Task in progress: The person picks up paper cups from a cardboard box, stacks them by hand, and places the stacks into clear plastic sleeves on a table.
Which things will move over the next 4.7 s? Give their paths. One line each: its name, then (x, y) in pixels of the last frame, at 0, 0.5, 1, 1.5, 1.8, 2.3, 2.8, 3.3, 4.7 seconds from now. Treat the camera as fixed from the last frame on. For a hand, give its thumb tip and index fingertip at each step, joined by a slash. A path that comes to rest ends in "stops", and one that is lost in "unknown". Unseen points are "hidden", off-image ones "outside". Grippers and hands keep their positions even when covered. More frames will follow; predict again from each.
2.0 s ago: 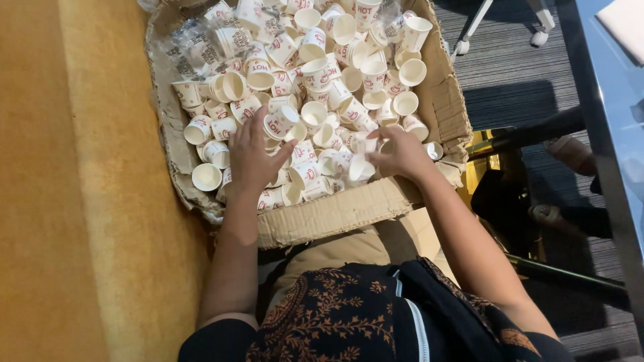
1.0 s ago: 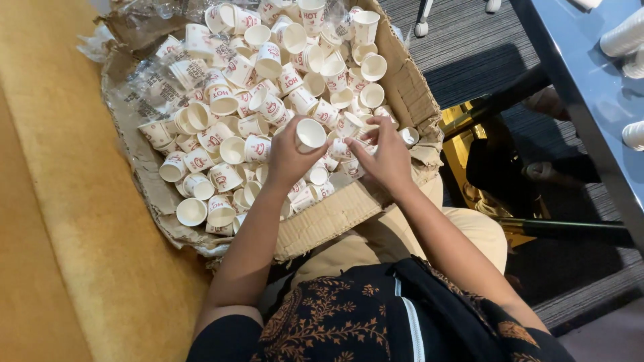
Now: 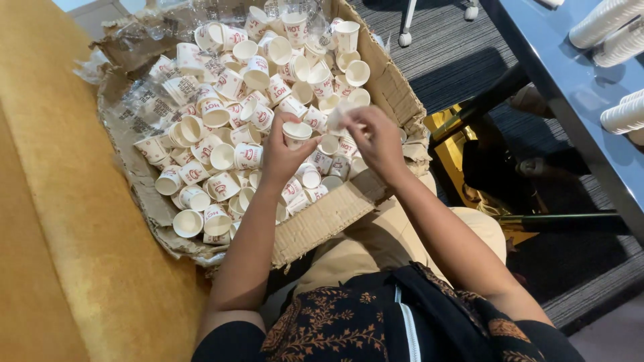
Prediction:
stack of white paper cups: (296, 135) (299, 137) (304, 138) (303, 136) (309, 135) (304, 141) (303, 136) (308, 129) (313, 137)
white paper cup with red print: hidden hidden hidden (347, 90) (315, 117) hidden hidden hidden hidden
white paper cup with red print: hidden hidden hidden hidden (361, 72) (361, 79) (364, 88) hidden hidden
left hand: (318, 140)/(299, 122) (323, 138)/(304, 120) (317, 144)/(306, 107) (324, 138)/(297, 105) (325, 144)/(308, 100) (324, 139)/(303, 127) (325, 141)/(292, 104) (329, 135)/(310, 112) (327, 146)/(318, 118)
right hand: (341, 129)/(345, 129) (332, 124)/(337, 100) (303, 146)/(304, 136) (358, 99)/(356, 94) (319, 131)/(319, 126) (353, 93)/(362, 85) (364, 99)/(365, 102) (337, 135)/(355, 128) (325, 132)/(326, 136)

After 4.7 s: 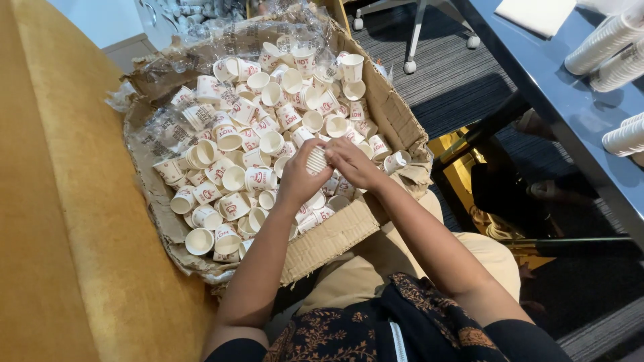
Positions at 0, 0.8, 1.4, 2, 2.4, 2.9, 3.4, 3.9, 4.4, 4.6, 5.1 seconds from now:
stack of white paper cups: (317, 160) (307, 153) (307, 154) (312, 157) (312, 152) (326, 160) (324, 160) (306, 148) (305, 152) (306, 152) (323, 161)
white paper cup with red print: hidden (343, 140) (340, 139) (348, 123) (374, 107) (335, 152) hidden hidden hidden hidden hidden
left hand: (331, 168)/(322, 141) (324, 152)/(306, 133) (324, 155)/(307, 135) (330, 162)/(311, 136) (330, 161)/(310, 134) (339, 177)/(327, 137) (337, 174)/(328, 136) (324, 152)/(305, 130) (323, 158)/(304, 133) (323, 155)/(304, 133) (337, 179)/(326, 129)
right hand: (329, 154)/(330, 158) (354, 136)/(354, 130) (345, 132)/(346, 127) (359, 120)/(359, 114) (375, 114)/(375, 104) (336, 155)/(325, 140) (338, 143)/(333, 152) (355, 120)/(359, 121) (319, 138)/(317, 128) (335, 129)/(337, 130) (332, 147)/(336, 151)

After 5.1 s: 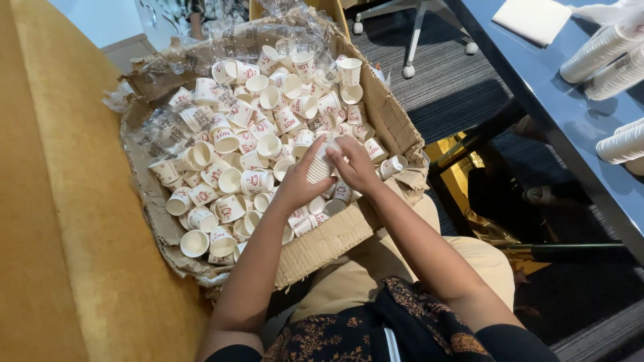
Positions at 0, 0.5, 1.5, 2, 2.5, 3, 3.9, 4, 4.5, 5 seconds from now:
stack of white paper cups: (321, 163) (297, 150) (307, 164) (307, 157) (312, 156) (314, 159) (308, 158) (306, 154) stops
white paper cup with red print: hidden hidden hidden (360, 90) (347, 90) (350, 91) hidden hidden hidden hidden
white paper cup with red print: hidden hidden hidden hidden hidden hidden (349, 116) (351, 114) (370, 111) hidden
left hand: (334, 181)/(324, 132) (313, 154)/(293, 129) (318, 174)/(306, 127) (321, 164)/(301, 126) (325, 170)/(311, 132) (328, 171)/(311, 131) (323, 171)/(310, 132) (320, 166)/(302, 128) stops
right hand: (329, 149)/(334, 153) (329, 162)/(332, 155) (309, 152)/(316, 158) (355, 102)/(359, 95) (336, 108)/(344, 106) (347, 99)/(353, 99) (352, 112)/(360, 121) (350, 117)/(361, 124) (366, 107)/(381, 106) (350, 122)/(366, 103)

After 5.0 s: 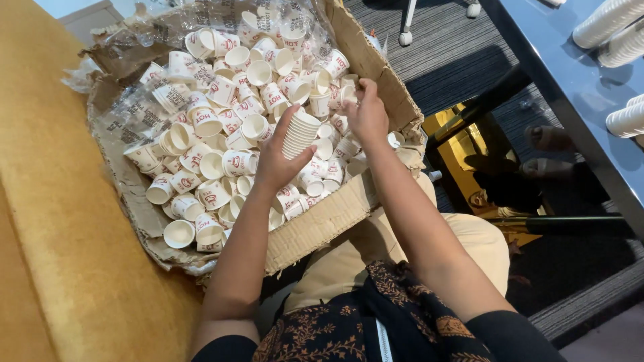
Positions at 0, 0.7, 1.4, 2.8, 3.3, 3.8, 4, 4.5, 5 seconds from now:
stack of white paper cups: (300, 135) (304, 139) (301, 136) (309, 138) (305, 129) (324, 155) (322, 150) (304, 136) (312, 146)
left hand: (315, 150)/(298, 106) (318, 153)/(295, 105) (315, 151)/(290, 102) (318, 160)/(303, 109) (315, 150)/(292, 100) (327, 178)/(326, 129) (329, 173)/(323, 122) (316, 152)/(291, 107) (321, 166)/(309, 117)
right hand: (346, 101)/(363, 81) (354, 87)/(374, 89) (359, 80)/(363, 71) (334, 104)/(330, 103) (331, 134)/(339, 113) (329, 128)/(317, 120) (339, 101)/(315, 90) (340, 111)/(338, 88) (336, 128)/(319, 114)

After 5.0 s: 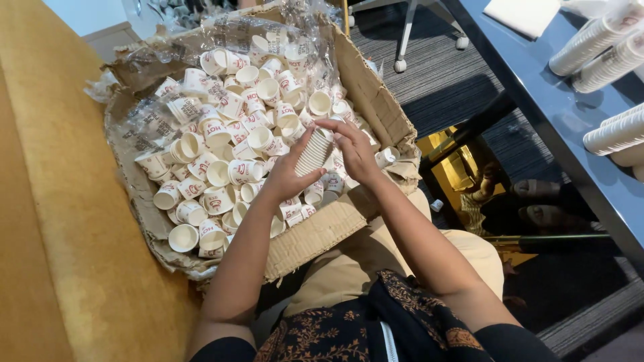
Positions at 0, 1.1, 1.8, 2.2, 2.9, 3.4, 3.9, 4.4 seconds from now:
stack of white paper cups: (314, 153) (314, 139) (300, 137) (312, 149) (371, 173) outside outside outside
left hand: (322, 173)/(311, 125) (320, 160)/(301, 115) (314, 153)/(290, 112) (321, 169)/(303, 124) (364, 165)/(360, 141) (635, 154)/(615, 191) (516, 192)/(524, 181) (227, 122)/(221, 106)
right hand: (337, 135)/(321, 123) (335, 102)/(337, 98) (348, 110)/(353, 96) (304, 137)/(313, 111) (350, 211)/(360, 143) (620, 192)/outside (634, 187)/outside (621, 236)/outside

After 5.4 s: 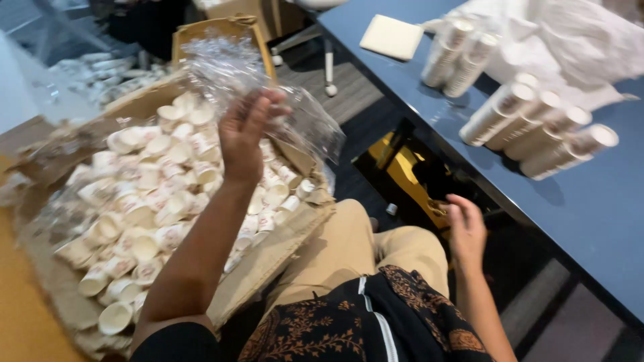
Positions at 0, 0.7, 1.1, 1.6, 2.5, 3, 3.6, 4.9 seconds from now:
stack of white paper cups: (567, 153) (567, 153) (567, 153) (567, 153) (534, 147) (523, 148) (534, 185) (462, 223)
clear plastic sleeve: (272, 101) (446, 250) (587, 233) (522, 103) (536, 134) (510, 146) (509, 193) (436, 227)
left hand: (262, 102)/(268, 95) (475, 203)/(485, 205) (505, 172)/(509, 176) (502, 106)/(503, 105) (494, 149)/(489, 149) (492, 153)/(486, 155) (491, 157)/(490, 158) (476, 211)/(478, 203)
right hand: (452, 208)/(452, 198) (485, 216)/(490, 215) (537, 190)/(541, 182) (558, 99)/(562, 91) (534, 158)/(532, 153) (528, 165)/(527, 160) (557, 172)/(565, 161) (471, 208)/(477, 201)

